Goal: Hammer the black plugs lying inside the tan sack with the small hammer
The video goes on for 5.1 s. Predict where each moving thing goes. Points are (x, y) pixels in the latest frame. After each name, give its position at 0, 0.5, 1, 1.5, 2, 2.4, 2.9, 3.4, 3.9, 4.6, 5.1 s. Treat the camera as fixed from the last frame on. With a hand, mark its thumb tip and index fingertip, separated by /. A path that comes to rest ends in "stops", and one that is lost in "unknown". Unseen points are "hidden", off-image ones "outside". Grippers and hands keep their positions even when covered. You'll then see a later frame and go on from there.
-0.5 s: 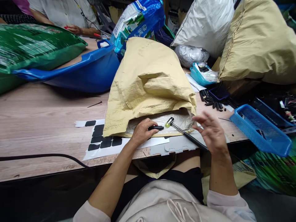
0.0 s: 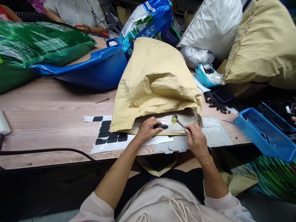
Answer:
small hammer with yellow tip and black handle: (188, 131) (181, 135) (191, 132) (190, 135) (189, 136) (189, 135) (190, 135) (190, 134) (190, 135) (180, 134) (185, 133)
black plug: (160, 126) (160, 126) (159, 127) (159, 127) (168, 170) hidden hidden hidden hidden hidden hidden
left hand: (161, 128)/(162, 126) (162, 128)/(163, 125) (160, 129)/(161, 126) (161, 128)/(161, 126) (167, 170)/(168, 169) (158, 162)/(159, 156) (163, 115)/(164, 118) (164, 109)/(163, 107) (161, 125)/(161, 122) stops
right hand: (186, 129)/(183, 128) (178, 134)/(172, 129) (187, 130)/(184, 127) unknown

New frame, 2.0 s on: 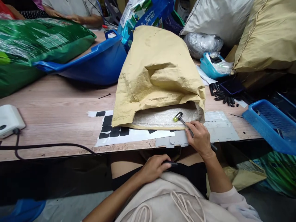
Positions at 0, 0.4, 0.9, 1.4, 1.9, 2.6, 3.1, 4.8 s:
small hammer with yellow tip and black handle: (192, 131) (192, 130) (192, 130) (192, 129) (192, 129) (182, 129) (187, 127) (193, 126)
left hand: (169, 163)/(170, 162) (160, 155)/(162, 149) (164, 109)/(165, 112) (166, 103)/(165, 101) (163, 119)/(162, 116) (164, 120)/(164, 119) (163, 120)/(164, 118) (168, 170)/(169, 168)
right hand: (187, 128)/(184, 123) (186, 128)/(184, 123) (186, 128)/(185, 123) (186, 128)/(184, 123) (187, 124)/(185, 124) (177, 123)/(170, 117) (182, 123)/(177, 116) (189, 122)/(187, 116)

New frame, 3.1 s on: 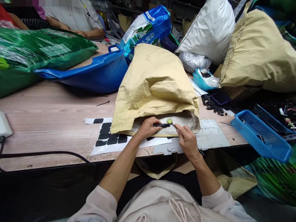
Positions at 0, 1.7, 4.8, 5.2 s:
left hand: (160, 128)/(161, 126) (166, 178)/(166, 176) unknown
right hand: (179, 130)/(174, 124) (184, 129)/(182, 124) stops

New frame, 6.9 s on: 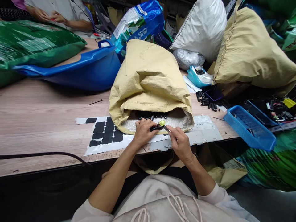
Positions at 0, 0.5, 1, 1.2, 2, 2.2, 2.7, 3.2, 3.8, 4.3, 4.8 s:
small hammer with yellow tip and black handle: (176, 137) (178, 136) (186, 134) (185, 133) (185, 134) (185, 134) (184, 133) (185, 134) (180, 136) (176, 137) (183, 133)
black plug: hidden hidden hidden hidden (143, 122) (143, 122) (143, 121) (152, 129) (155, 129) stops
right hand: (171, 133)/(166, 126) (172, 134)/(166, 126) (180, 128)/(177, 124) (179, 129)/(177, 125) (178, 129)/(177, 125) (178, 129)/(177, 125) (179, 129)/(177, 125) (179, 128)/(177, 124) (175, 131)/(170, 125) (170, 133)/(164, 127) (178, 128)/(174, 123)

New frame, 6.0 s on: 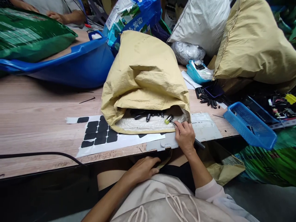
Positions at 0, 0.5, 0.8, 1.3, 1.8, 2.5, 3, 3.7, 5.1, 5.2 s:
small hammer with yellow tip and black handle: (183, 131) (183, 131) (183, 132) (175, 136) (175, 137) (185, 130) (185, 131) (184, 132) (173, 134) (173, 134)
black plug: (148, 117) (148, 118) (151, 127) (155, 127) (154, 128) (156, 126) hidden hidden hidden hidden
black plug: hidden hidden hidden (146, 119) (146, 119) (146, 119) (146, 119) (147, 121) (154, 126) (154, 126)
left hand: (159, 170)/(162, 164) (149, 119)/(146, 119) (149, 130)/(148, 128) (153, 130)/(153, 126) (153, 130)/(154, 127) (154, 129)/(154, 127) (155, 164)/(158, 161) (146, 122)/(146, 119) (154, 128)/(154, 125) (154, 128)/(153, 125)
right hand: (177, 126)/(174, 121) (177, 126)/(174, 121) (177, 126)/(175, 121) (169, 131)/(164, 125) (169, 133)/(163, 126) (179, 125)/(176, 121) (179, 125)/(176, 121) (179, 126)/(176, 121) (167, 129)/(162, 124) (167, 129)/(162, 125)

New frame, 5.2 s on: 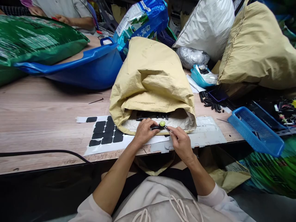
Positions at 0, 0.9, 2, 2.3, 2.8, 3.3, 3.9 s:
small hammer with yellow tip and black handle: (177, 137) (188, 134) (187, 133) (187, 133) (187, 133) (176, 137) (185, 132)
black plug: (158, 128) (173, 171) hidden hidden hidden hidden hidden
black plug: (142, 120) (142, 120) (145, 119) (152, 124) (158, 127) stops
left hand: (158, 129)/(158, 127) (170, 172)/(170, 170) (145, 122)/(146, 118) (153, 125)/(152, 124) (158, 129)/(157, 127) stops
right hand: (172, 131)/(167, 127) (182, 127)/(180, 123) (182, 127)/(180, 123) (181, 128)/(179, 123) (182, 127)/(179, 122) (171, 132)/(165, 126) (180, 125)/(177, 121)

